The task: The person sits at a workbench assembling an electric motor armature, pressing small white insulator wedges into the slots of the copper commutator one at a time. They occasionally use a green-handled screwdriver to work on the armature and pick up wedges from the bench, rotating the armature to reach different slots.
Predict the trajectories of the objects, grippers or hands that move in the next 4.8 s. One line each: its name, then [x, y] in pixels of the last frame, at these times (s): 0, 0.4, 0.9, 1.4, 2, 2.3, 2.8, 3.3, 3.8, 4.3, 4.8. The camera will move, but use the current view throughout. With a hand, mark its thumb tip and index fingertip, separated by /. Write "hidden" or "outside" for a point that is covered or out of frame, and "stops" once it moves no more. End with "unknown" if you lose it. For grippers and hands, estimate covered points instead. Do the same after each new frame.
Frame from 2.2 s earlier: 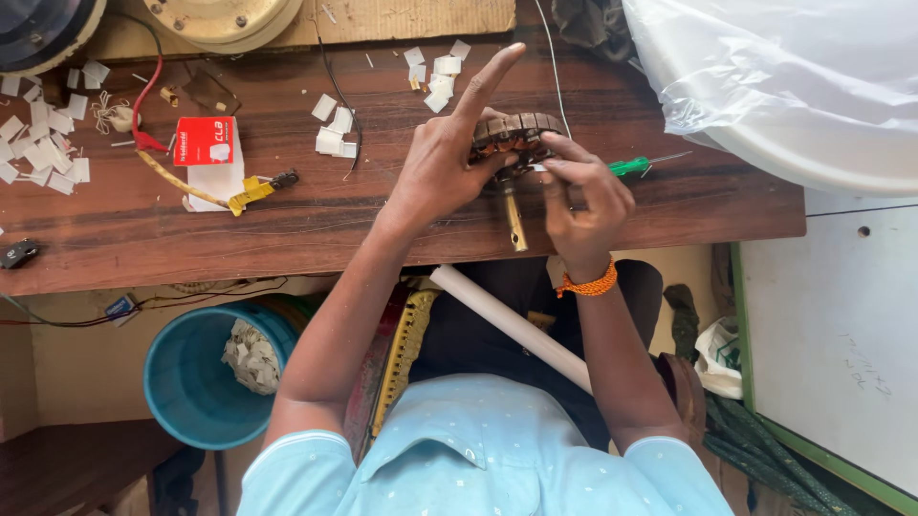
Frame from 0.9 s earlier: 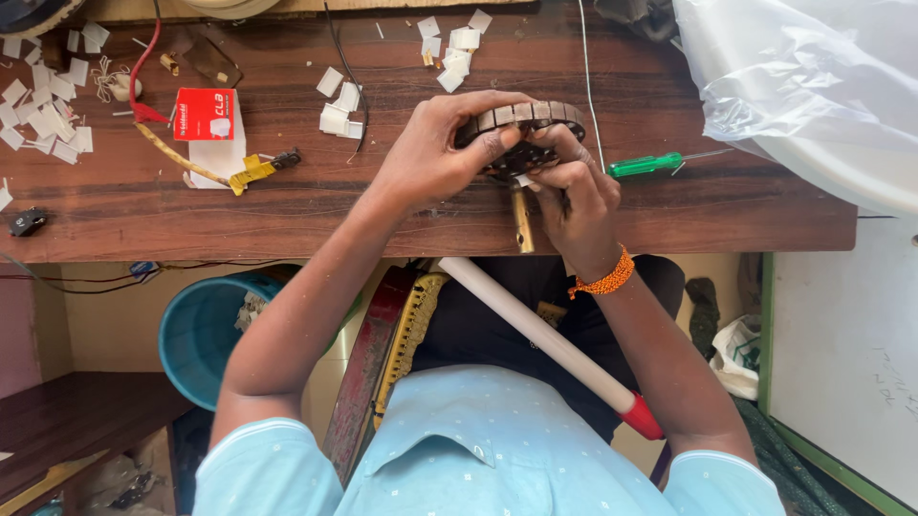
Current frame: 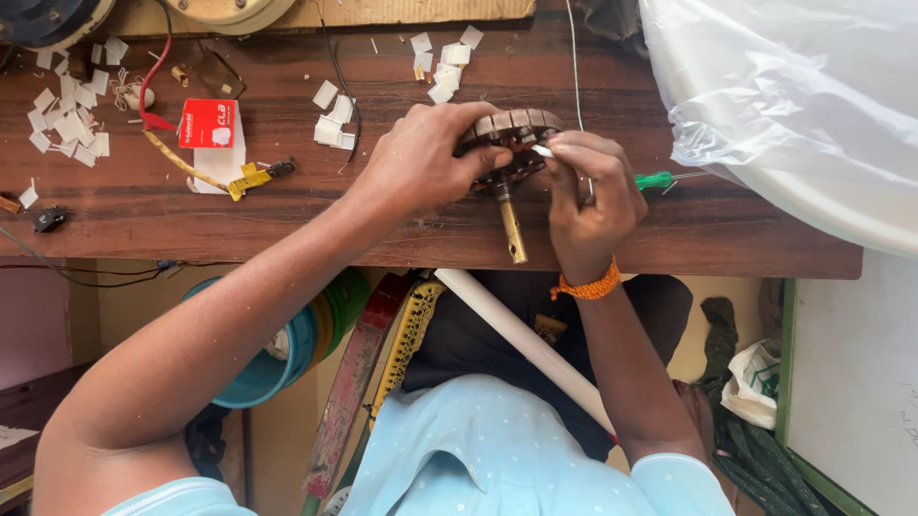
motor armature with copper windings and brass shaft: [505, 143] [505, 148] [513, 152] [525, 154] [536, 151] [539, 142] [509, 194] [506, 215] [512, 212] [512, 216] [508, 222]
small white insulator wedge: [542, 151] [519, 153] [526, 164] [526, 163] [537, 164] [528, 182] [515, 210] [518, 233] hidden hidden hidden
left hand: [507, 156]/[504, 127] [507, 163]/[503, 135] [514, 168]/[514, 137] [522, 171]/[515, 149] [525, 166]/[522, 146] [529, 159]/[518, 141] [526, 222]/[528, 159] [519, 237]/[496, 194] [515, 237]/[492, 201] [514, 246]/[491, 214] [516, 242]/[491, 220]
right hand: [547, 148]/[562, 148] [531, 150]/[529, 149] [540, 166]/[538, 167] [540, 169]/[535, 163] [548, 175]/[539, 166] [546, 172]/[533, 160] [507, 217]/[538, 158] [510, 241]/[524, 184] [520, 225]/[529, 200] [528, 234]/[535, 198] [521, 232]/[537, 212]

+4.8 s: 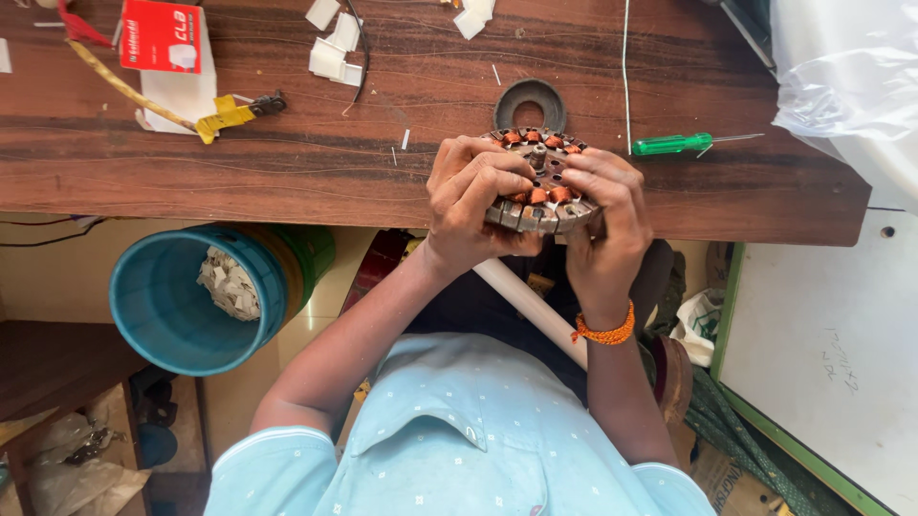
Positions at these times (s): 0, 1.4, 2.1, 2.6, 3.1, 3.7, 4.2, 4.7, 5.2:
motor armature with copper windings and brass shaft: [539, 182] [540, 193] [539, 197] [536, 201] [532, 198] [529, 172] [539, 154] stops
green-handled screwdriver: [688, 142] [660, 179] [745, 259] [662, 298] [620, 278] [741, 297] [642, 259] [604, 261] [611, 265]
left hand: [546, 205]/[524, 180] [539, 219]/[547, 205] [541, 225]/[535, 206] [520, 228]/[555, 203] [530, 227]/[559, 202] [506, 180]/[531, 160] [506, 172]/[550, 140] [514, 169]/[569, 143] [529, 160]/[572, 143]
right hand: [552, 194]/[571, 172] [662, 167]/[656, 138] [740, 266]/[836, 233] [637, 264]/[736, 260] [585, 247]/[626, 239] [724, 303]/[791, 262] [611, 243]/[662, 237] [574, 239]/[612, 237] [584, 250]/[622, 248]

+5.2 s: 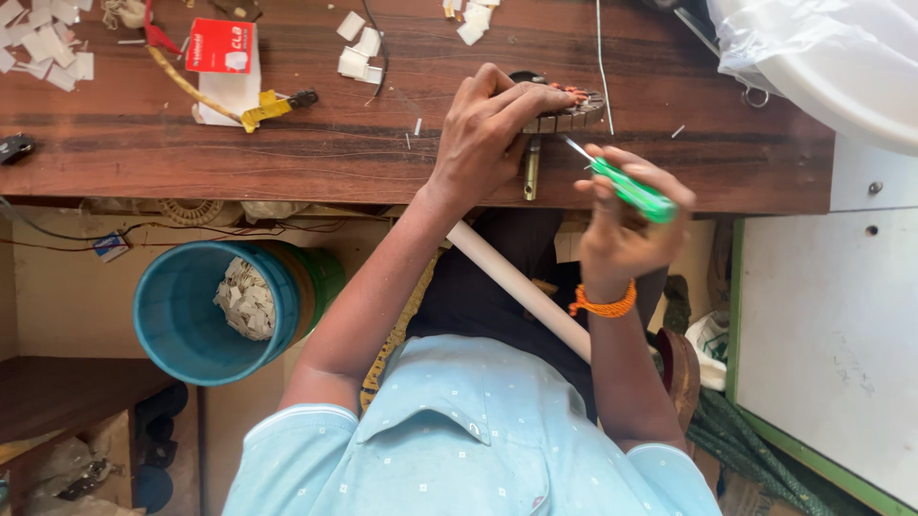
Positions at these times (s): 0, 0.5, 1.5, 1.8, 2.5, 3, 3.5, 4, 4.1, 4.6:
green-handled screwdriver: [620, 181] [584, 159] [662, 106] stops
metal scissors: [729, 64] [729, 64] [729, 64] [729, 64] [751, 110] [765, 137] [739, 236] [526, 290] stops
small white insulator wedge: hidden hidden hidden hidden [444, 191] [409, 143] [452, 187] [513, 239] [510, 240] [505, 238]
left hand: [541, 118]/[578, 90] [537, 122]/[571, 89] [399, 2]/outside outside [446, 229]/[441, 189] [397, 154]/[400, 145] [443, 191]/[444, 176] [510, 233]/[510, 227] stops
right hand: [595, 177]/[628, 169] [560, 154]/[582, 143] [694, 77]/[695, 75] [702, 84]/[699, 84] [777, 60]/[787, 39] [778, 186]/[794, 160] [673, 285]/[684, 264] [509, 370]/[493, 315] [508, 371]/[491, 318] [512, 359]/[505, 331]

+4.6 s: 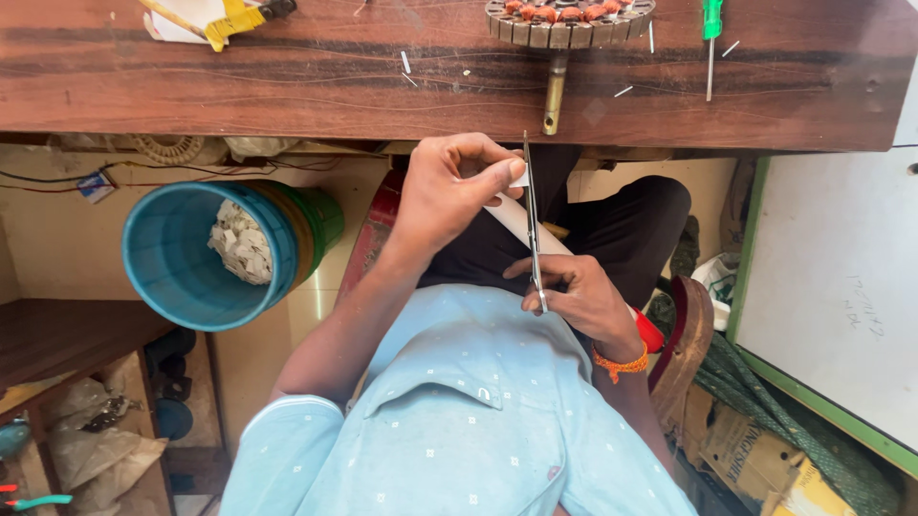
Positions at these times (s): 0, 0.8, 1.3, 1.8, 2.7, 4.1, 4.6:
metal scissors: [534, 234] outside stops
small white insulator wedge: [519, 175] [544, 209] [548, 186] [532, 179] [583, 162] [542, 169] [608, 164]
left hand: [518, 165]/[521, 166] [533, 207]/[536, 205] [539, 183]/[544, 178] [528, 177]/[528, 175] [570, 176]/[571, 162] [530, 176]/[539, 163] [580, 200]/[583, 182]
right hand: [522, 305]/[514, 275] [700, 140]/[708, 110] [556, 191]/[561, 178] [535, 183]/[546, 178] [582, 163]/[584, 148] [540, 182]/[547, 167] [608, 176]/[619, 155]

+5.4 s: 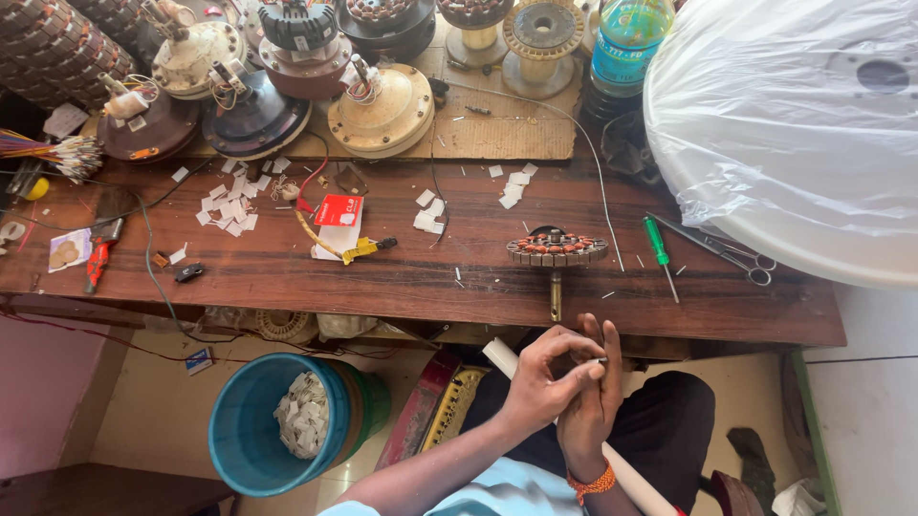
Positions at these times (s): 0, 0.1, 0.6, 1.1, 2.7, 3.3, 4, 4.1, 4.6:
motor armature with copper windings and brass shaft: [555, 251] [555, 251] [555, 251] [555, 251] [558, 268] [564, 255] [565, 230] stops
small white insulator wedge: [598, 363] [598, 361] hidden hidden [649, 408] [601, 284] [574, 255] [574, 257] [585, 238]
left hand: [596, 372]/[596, 356] [595, 372]/[598, 357] [558, 390]/[589, 374] [550, 409]/[558, 401] [555, 269]/[559, 236] [568, 260]/[559, 242] [561, 244]/[563, 212] [559, 242]/[564, 212] [571, 239]/[563, 210]
right hand: [594, 360]/[610, 321] [594, 362]/[614, 323] [575, 394]/[577, 378] [562, 419]/[568, 407] [649, 404]/[653, 400] [611, 289]/[621, 285] [580, 247]/[587, 250] [579, 248]/[587, 251] [592, 236]/[592, 233]

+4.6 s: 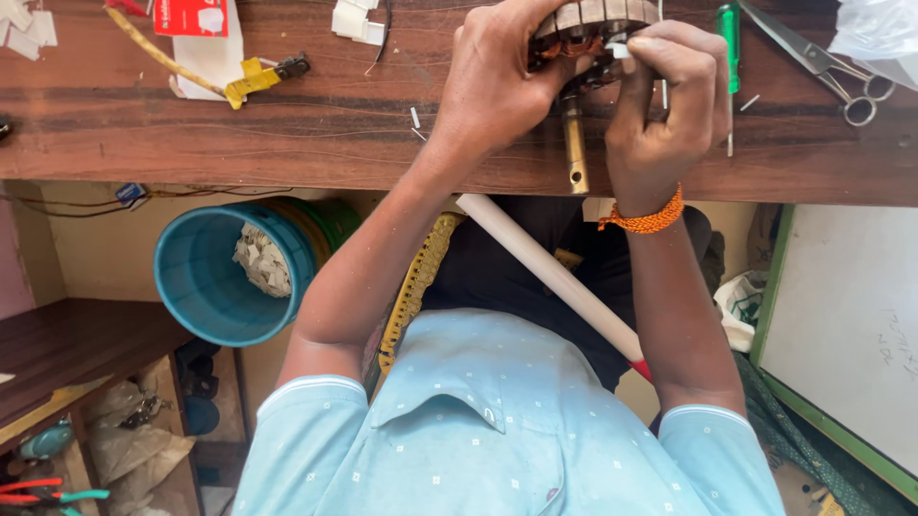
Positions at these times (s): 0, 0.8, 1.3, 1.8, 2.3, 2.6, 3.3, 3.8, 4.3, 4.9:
motor armature with copper windings and brass shaft: [584, 37] [587, 58] [591, 67] [605, 62] [606, 58] [612, 62] [587, 111] [597, 136] [593, 126] [592, 115]
small white insulator wedge: [620, 50] [622, 73] [619, 71] [619, 74] [620, 70] [615, 87] [603, 122] [627, 160] hidden hidden
left hand: [594, 46]/outside [600, 62]/[626, 9] [597, 72]/[625, 19] [594, 84]/[614, 47] [594, 80]/[612, 40] [591, 82]/[604, 52] [600, 138]/[590, 73] [607, 156]/[590, 115] [598, 167]/[591, 134] [551, 124]/[582, 85]
right hand: [632, 43]/[637, 42] [640, 59]/[641, 57] [636, 67]/[641, 53] [657, 71]/[645, 67] [650, 86]/[637, 73] [633, 90]/[625, 75] [593, 125]/[626, 54] [608, 152]/[617, 107] [608, 169]/[619, 121] [619, 129]/[642, 53]

